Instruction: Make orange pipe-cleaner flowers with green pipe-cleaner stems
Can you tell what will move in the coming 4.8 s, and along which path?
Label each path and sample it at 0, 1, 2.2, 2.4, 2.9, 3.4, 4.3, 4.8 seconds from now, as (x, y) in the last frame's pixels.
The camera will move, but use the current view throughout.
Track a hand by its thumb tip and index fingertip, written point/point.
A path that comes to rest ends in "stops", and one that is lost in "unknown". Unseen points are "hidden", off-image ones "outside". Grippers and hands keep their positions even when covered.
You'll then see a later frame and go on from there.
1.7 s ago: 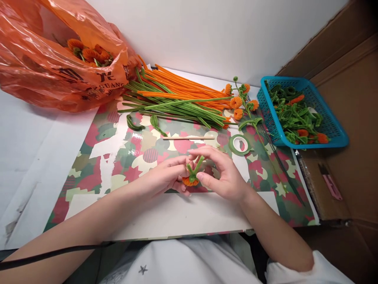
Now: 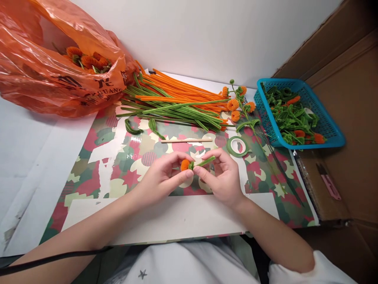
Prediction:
orange pipe-cleaner flower with short green stem: (190, 165) (189, 169) (189, 186) (187, 189) (186, 178) (182, 193) (185, 173) (184, 185)
left hand: (193, 171)/(193, 166) (195, 174)/(194, 169) (196, 181)/(194, 185) (196, 189)/(192, 192) (190, 181)/(189, 185) (187, 189)/(188, 191) (186, 173)/(184, 180) (190, 178)/(183, 184)
right hand: (195, 168)/(201, 161) (200, 170)/(199, 179) (197, 182)/(198, 194) (197, 184)/(196, 194) (197, 175)/(200, 169) (193, 185)/(188, 182) (194, 164)/(196, 170) (195, 168)/(190, 171)

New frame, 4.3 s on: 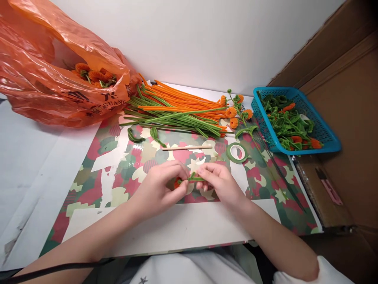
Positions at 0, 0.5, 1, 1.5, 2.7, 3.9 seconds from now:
orange pipe-cleaner flower with short green stem: (186, 181) (185, 193) (186, 186) (184, 200) (179, 208) (183, 192)
left hand: (187, 181)/(185, 188) (191, 186)/(184, 192) (188, 184)/(187, 192) (191, 194)/(185, 199) (185, 204)/(182, 208) (186, 186)/(181, 192)
right hand: (194, 171)/(197, 177) (195, 176)/(191, 179) (195, 174)/(196, 173) (193, 191)/(189, 195) (194, 197)/(196, 204) (192, 183)/(189, 182)

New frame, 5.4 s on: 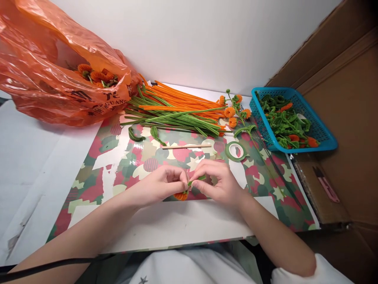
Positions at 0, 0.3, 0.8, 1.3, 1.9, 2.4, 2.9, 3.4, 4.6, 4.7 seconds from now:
orange pipe-cleaner flower with short green stem: (184, 193) (181, 182) (191, 179) (189, 172) (191, 170) (191, 169) (193, 169) (195, 170) (196, 167) (192, 168)
left hand: (192, 186)/(183, 192) (185, 182)/(184, 189) (188, 175)/(186, 183) (191, 167)/(190, 172) (190, 174)/(193, 172) (194, 174)/(193, 162) (189, 172)/(190, 164) (187, 173)/(191, 171) (194, 173)/(195, 159) (195, 172)/(194, 159)
right hand: (192, 182)/(192, 185) (190, 176)/(192, 180) (192, 174)/(196, 180) (194, 171)/(194, 160) (192, 175)/(193, 167) (193, 173)/(194, 167) (197, 171)/(197, 177) (197, 171)/(206, 182) (201, 168)/(205, 181) (199, 168)/(202, 179)

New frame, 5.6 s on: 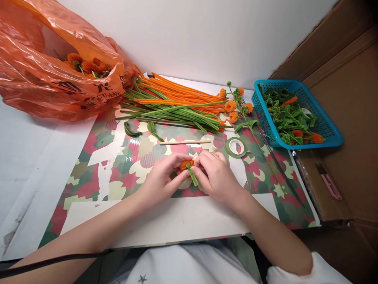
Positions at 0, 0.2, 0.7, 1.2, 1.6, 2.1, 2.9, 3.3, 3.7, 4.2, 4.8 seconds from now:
left hand: (188, 170)/(192, 163) (187, 171)/(192, 165) (193, 173)/(197, 166) (194, 173)/(195, 168) (190, 171)/(190, 163) (185, 176)/(188, 177) (186, 171)/(189, 166) (186, 166)/(188, 167) (185, 171)/(189, 171) (184, 170)/(188, 167) (185, 169)/(190, 166)

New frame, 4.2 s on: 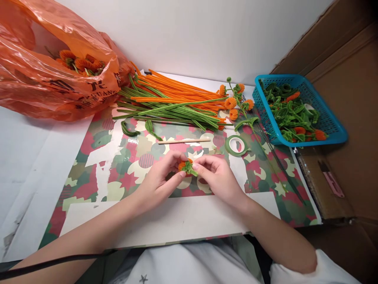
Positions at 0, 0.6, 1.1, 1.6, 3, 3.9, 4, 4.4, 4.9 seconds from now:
orange pipe-cleaner flower with short green stem: (187, 166) (189, 169) (188, 169) (186, 177) (189, 165) (190, 162) (191, 163) (189, 162) (187, 164)
left hand: (184, 170)/(187, 166) (184, 169)/(189, 166) (184, 166)/(184, 170) (183, 171)/(179, 180) (186, 168)/(180, 180) (192, 167)/(193, 157) (190, 168)/(192, 158) (191, 163)/(193, 158) (186, 159)/(191, 154)
right hand: (191, 165)/(194, 171) (195, 169)/(194, 173) (193, 170)/(194, 175) (193, 174)/(193, 182) (192, 168)/(196, 174) (194, 162)/(196, 168) (193, 162)/(196, 168) (202, 156)/(198, 159) (195, 162)/(192, 161)

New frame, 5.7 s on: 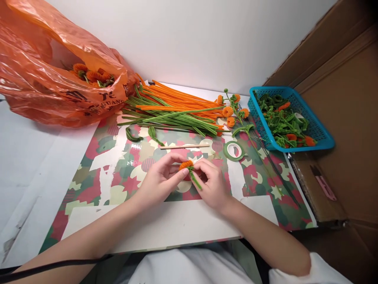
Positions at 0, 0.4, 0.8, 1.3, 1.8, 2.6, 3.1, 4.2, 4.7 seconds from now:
orange pipe-cleaner flower with short green stem: (189, 168) (188, 172) (180, 166) (181, 168) (178, 185) stops
roll of green floral tape: (234, 151) (234, 151) (234, 151) (235, 153) (220, 276) (170, 269) outside outside outside
left hand: (189, 169)/(187, 163) (190, 175)/(194, 169) (179, 162)/(176, 167) (178, 161)/(177, 149) (204, 235)/(210, 231) (168, 244)/(168, 247) (163, 244)/(163, 245) (176, 267)/outside (167, 257)/outside
right hand: (191, 171)/(194, 178) (189, 172)/(198, 181) (222, 147)/(221, 154) (242, 159)/(237, 154) (230, 264)/(226, 262) (198, 247)/(193, 239) (197, 260)/(192, 263) (212, 233)/(213, 214) (212, 228)/(215, 202)

